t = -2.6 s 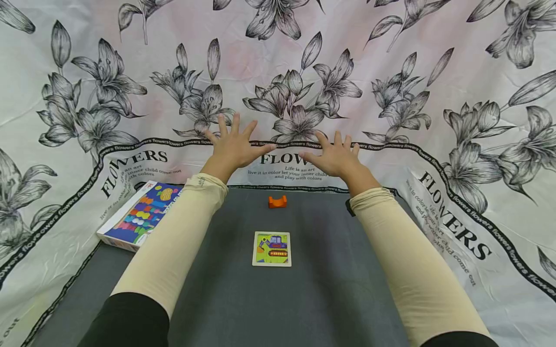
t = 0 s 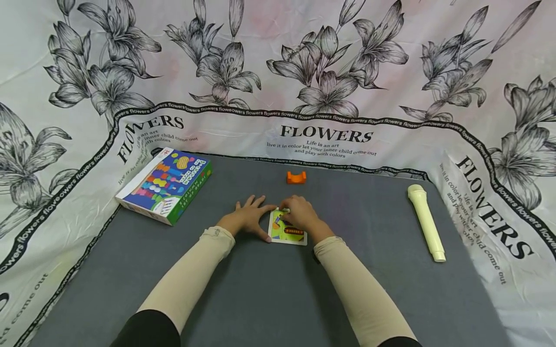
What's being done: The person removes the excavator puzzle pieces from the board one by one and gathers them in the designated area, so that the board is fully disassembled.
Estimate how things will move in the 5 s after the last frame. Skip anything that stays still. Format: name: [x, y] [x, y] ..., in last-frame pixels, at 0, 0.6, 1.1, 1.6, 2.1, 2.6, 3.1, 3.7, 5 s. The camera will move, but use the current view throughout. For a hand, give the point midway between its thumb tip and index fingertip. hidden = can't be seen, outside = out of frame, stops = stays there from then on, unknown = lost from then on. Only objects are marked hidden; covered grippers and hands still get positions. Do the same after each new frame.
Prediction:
green corner puzzle piece: [279, 216] [279, 216] [279, 214] [288, 210] [317, 214] [318, 216] [317, 217] [316, 217] hidden
right hand: [284, 213] [285, 212] [286, 210] [296, 206] [324, 210] [325, 211] [323, 213] [316, 209] [289, 214]

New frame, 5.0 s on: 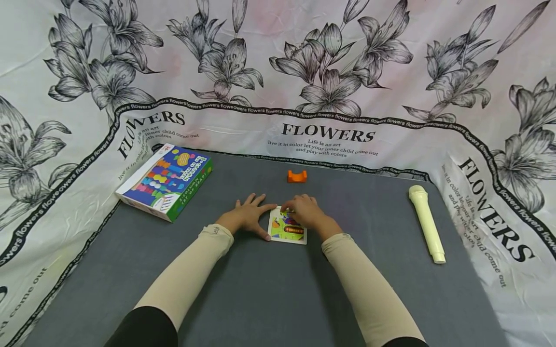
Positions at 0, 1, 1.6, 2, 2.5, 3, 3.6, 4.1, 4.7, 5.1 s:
green and purple edge puzzle piece: [288, 215] [288, 215] [288, 215] [286, 212] [287, 212] [286, 212] [289, 210] [315, 212] [328, 218] [328, 218]
right hand: [289, 213] [288, 213] [289, 210] [289, 208] [290, 207] [290, 207] [294, 206] [318, 208] [332, 214] [332, 214]

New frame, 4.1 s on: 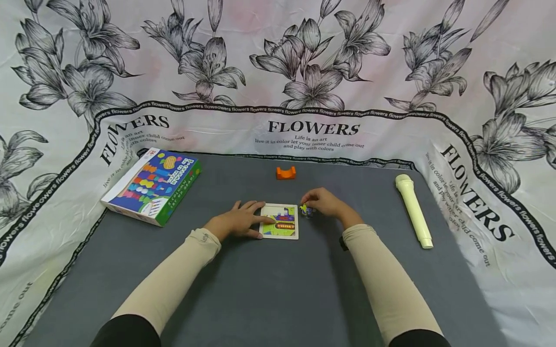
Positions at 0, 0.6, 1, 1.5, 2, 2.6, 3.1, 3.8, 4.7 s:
green and purple edge puzzle piece: [305, 207] [318, 212] [318, 212] [318, 212] hidden hidden hidden hidden hidden
right hand: [308, 203] [322, 208] [322, 208] [318, 206] [298, 206] [287, 209] [286, 209] [285, 210] [288, 206]

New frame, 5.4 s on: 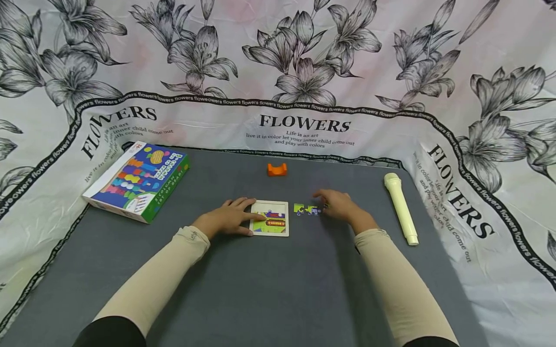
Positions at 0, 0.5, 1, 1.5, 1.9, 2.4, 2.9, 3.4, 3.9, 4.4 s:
right hand: [322, 202] [323, 205] [296, 205] [268, 209] [264, 210] stops

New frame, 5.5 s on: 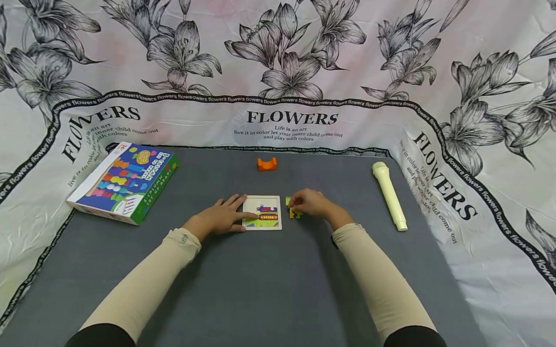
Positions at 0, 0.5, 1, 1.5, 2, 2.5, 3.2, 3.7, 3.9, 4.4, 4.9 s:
right hand: [295, 207] [291, 210] [279, 203] [263, 208] stops

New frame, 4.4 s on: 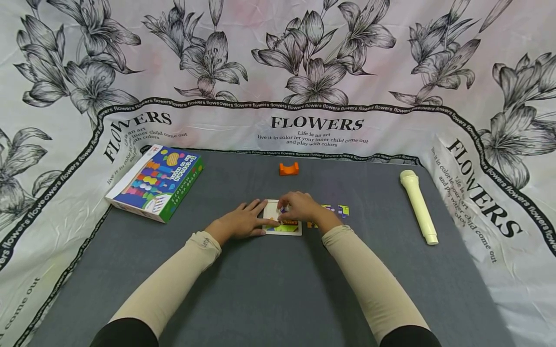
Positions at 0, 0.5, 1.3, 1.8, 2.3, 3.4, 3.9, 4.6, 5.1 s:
purple and orange center puzzle piece: [283, 215] [283, 215] [283, 215] [283, 213] [283, 214] [287, 209] [325, 215] [326, 220] hidden
right hand: [282, 214] [282, 212] [282, 212] [281, 211] [281, 211] [287, 210] [324, 217] [326, 223] [310, 217]

